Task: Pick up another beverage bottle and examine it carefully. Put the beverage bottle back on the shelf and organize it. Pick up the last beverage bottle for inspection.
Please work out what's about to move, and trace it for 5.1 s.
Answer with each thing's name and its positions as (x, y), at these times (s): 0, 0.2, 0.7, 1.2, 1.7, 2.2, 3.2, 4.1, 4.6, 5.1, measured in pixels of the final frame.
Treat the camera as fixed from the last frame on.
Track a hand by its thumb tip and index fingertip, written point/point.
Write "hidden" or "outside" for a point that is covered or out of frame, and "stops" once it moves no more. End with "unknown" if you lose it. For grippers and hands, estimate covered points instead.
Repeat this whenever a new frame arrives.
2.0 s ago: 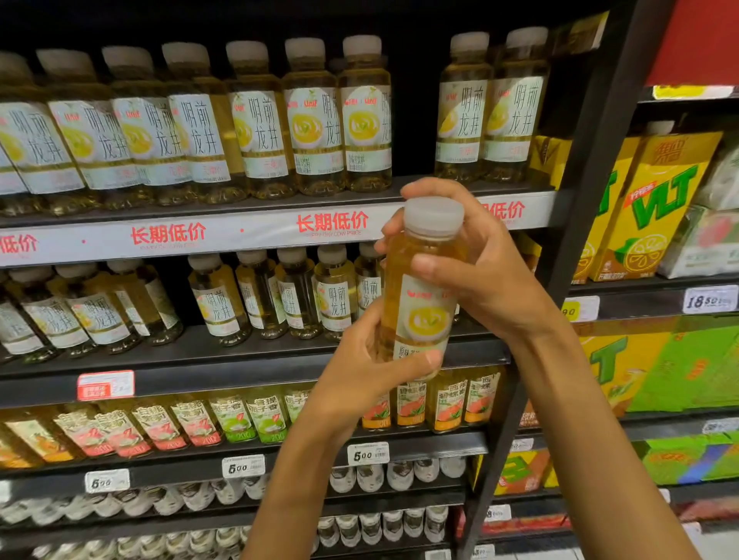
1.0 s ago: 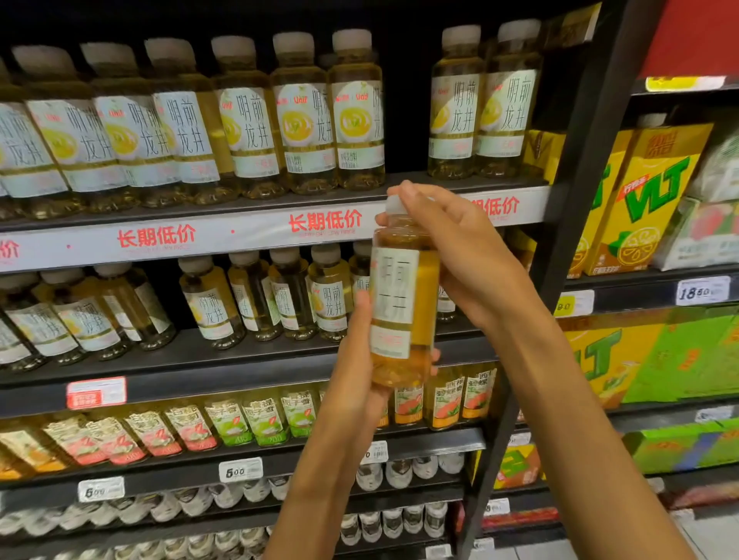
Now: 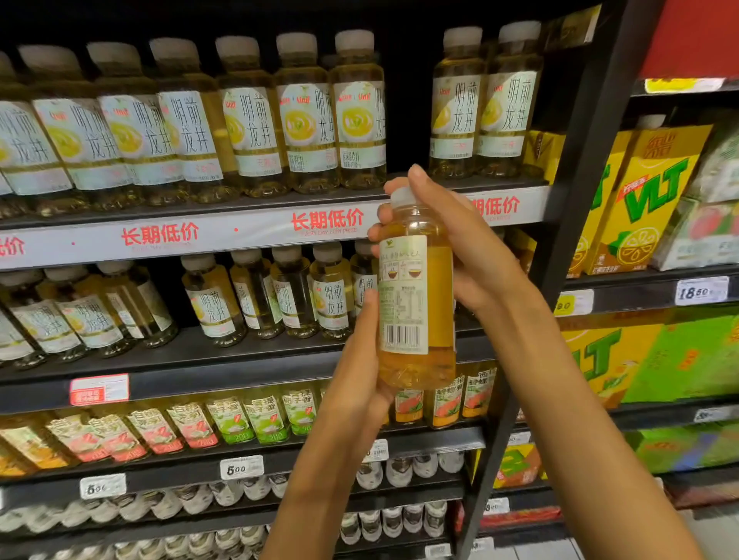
white-capped green tea bottle: (416, 291) (411, 293) (401, 296) (396, 305) (411, 261) (426, 106) (417, 110) (410, 106) stops
white-capped green tea bottle: (457, 104) (457, 104) (457, 104) (457, 104) (457, 104) (457, 104) (457, 104) (457, 104) (468, 103) (470, 174)
left hand: (377, 290)/(428, 298) (389, 290)/(426, 298) (367, 291)/(456, 328) (370, 270)/(437, 280) (409, 287)/(422, 278) (444, 157)/(430, 134) (432, 148)/(390, 116) (440, 148)/(424, 105) (455, 163)/(428, 106) (494, 215)/(478, 175)
right hand: (403, 174)/(381, 189) (392, 181)/(376, 197) (386, 199)/(369, 218) (374, 233)/(368, 257) (393, 183)/(387, 170) (430, 33)/(418, 27) (419, 92)/(440, 47) (454, 61)/(468, 77) (446, 86)/(484, 22) (481, 66)/(472, 51)

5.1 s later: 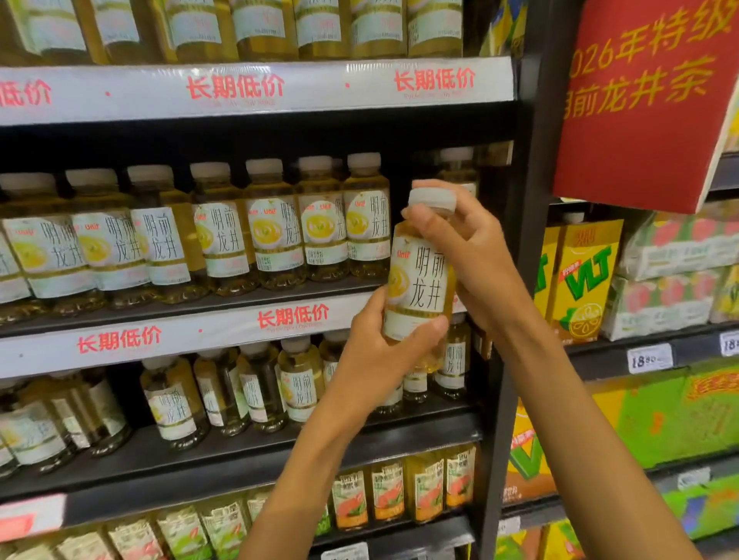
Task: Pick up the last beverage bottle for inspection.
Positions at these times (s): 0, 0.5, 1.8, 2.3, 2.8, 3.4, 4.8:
white-capped green tea bottle: (420, 281) (386, 375) (393, 374) (394, 366) (401, 383) (396, 366) (395, 334)
left hand: (446, 318)/(428, 281) (370, 388)/(404, 382) (349, 386)/(437, 418) (364, 388)/(427, 395) (378, 401)/(463, 419) (418, 449)/(428, 413) (446, 412)/(407, 355)
right hand: (418, 201)/(412, 183) (375, 284)/(357, 276) (382, 255)/(357, 272) (381, 259)/(357, 269) (364, 302)/(356, 318) (381, 259)/(355, 257) (388, 237)/(374, 235)

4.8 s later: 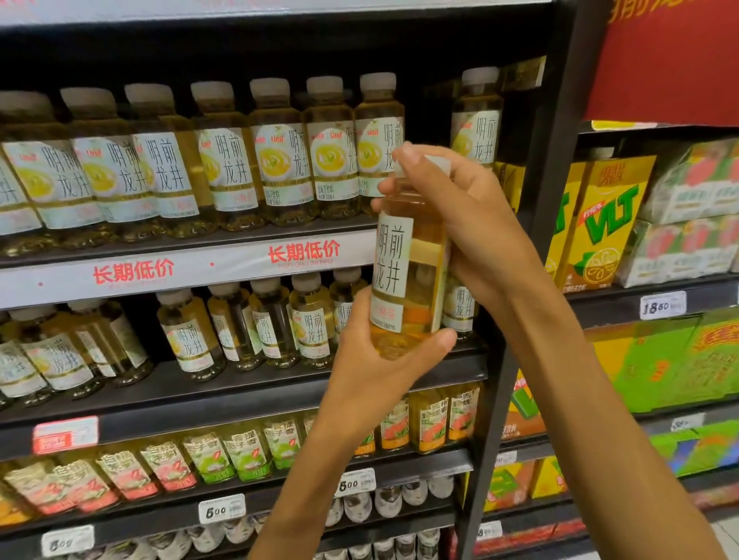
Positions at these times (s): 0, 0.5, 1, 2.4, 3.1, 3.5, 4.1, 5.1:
white-capped green tea bottle: (410, 261) (417, 256) (408, 254) (440, 136) (432, 134) stops
white-capped green tea bottle: (476, 129) (476, 129) (476, 129) (476, 129) (476, 129) (476, 129) (476, 123) (420, 262)
left hand: (459, 336)/(421, 284) (430, 339)/(406, 278) (392, 300)/(438, 289) (456, 192)/(415, 160) (436, 193)/(409, 160) (431, 197)/(414, 160) (440, 204)/(427, 170) (391, 271)/(426, 255)
right hand: (405, 156)/(390, 156) (408, 151)/(392, 150) (407, 153)/(385, 145) (434, 77)/(447, 67) (430, 104)/(447, 58) (462, 83)/(473, 81) (459, 103)/(479, 75) (417, 152)/(397, 155)

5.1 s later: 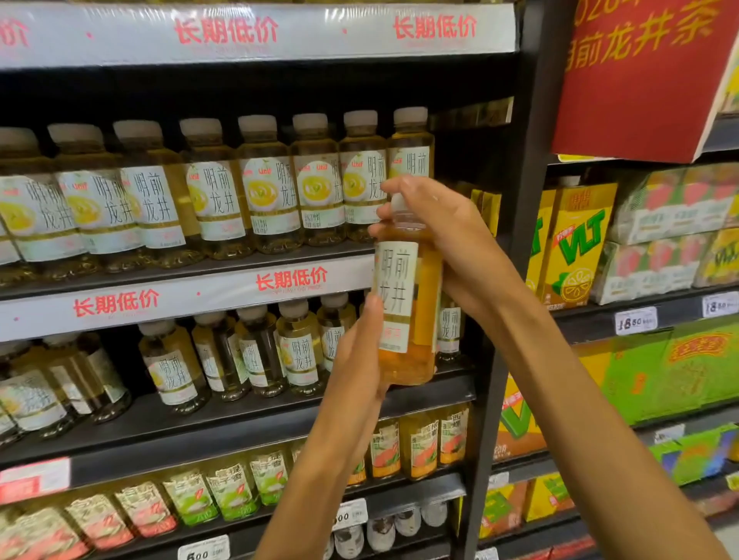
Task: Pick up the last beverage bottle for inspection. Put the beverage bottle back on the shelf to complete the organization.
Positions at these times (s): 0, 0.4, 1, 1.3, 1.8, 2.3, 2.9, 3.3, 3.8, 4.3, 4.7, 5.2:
white-capped green tea bottle: (406, 291) (394, 298) (389, 308) (394, 323) (390, 324) (394, 340) (382, 299) (385, 304) (402, 274) (434, 176) (444, 164) (445, 160)
left hand: (379, 299)/(412, 281) (359, 314)/(396, 303) (362, 315)/(397, 299) (358, 318)/(430, 343) (352, 320)/(438, 346) (395, 339)/(447, 332) (428, 363)/(389, 300) (417, 351)/(373, 285) (415, 330)/(404, 292) (461, 233)/(416, 202) (469, 216)/(420, 185) (470, 223)/(428, 190)
right hand: (400, 186)/(380, 188) (381, 198)/(367, 203) (372, 196)/(358, 210) (376, 206)/(359, 215) (366, 221)/(345, 226) (373, 240)/(351, 259) (378, 226)/(352, 206) (393, 293)/(366, 225) (411, 190)/(388, 171) (431, 109)/(437, 93) (444, 110)/(452, 95) (448, 104)/(444, 90)

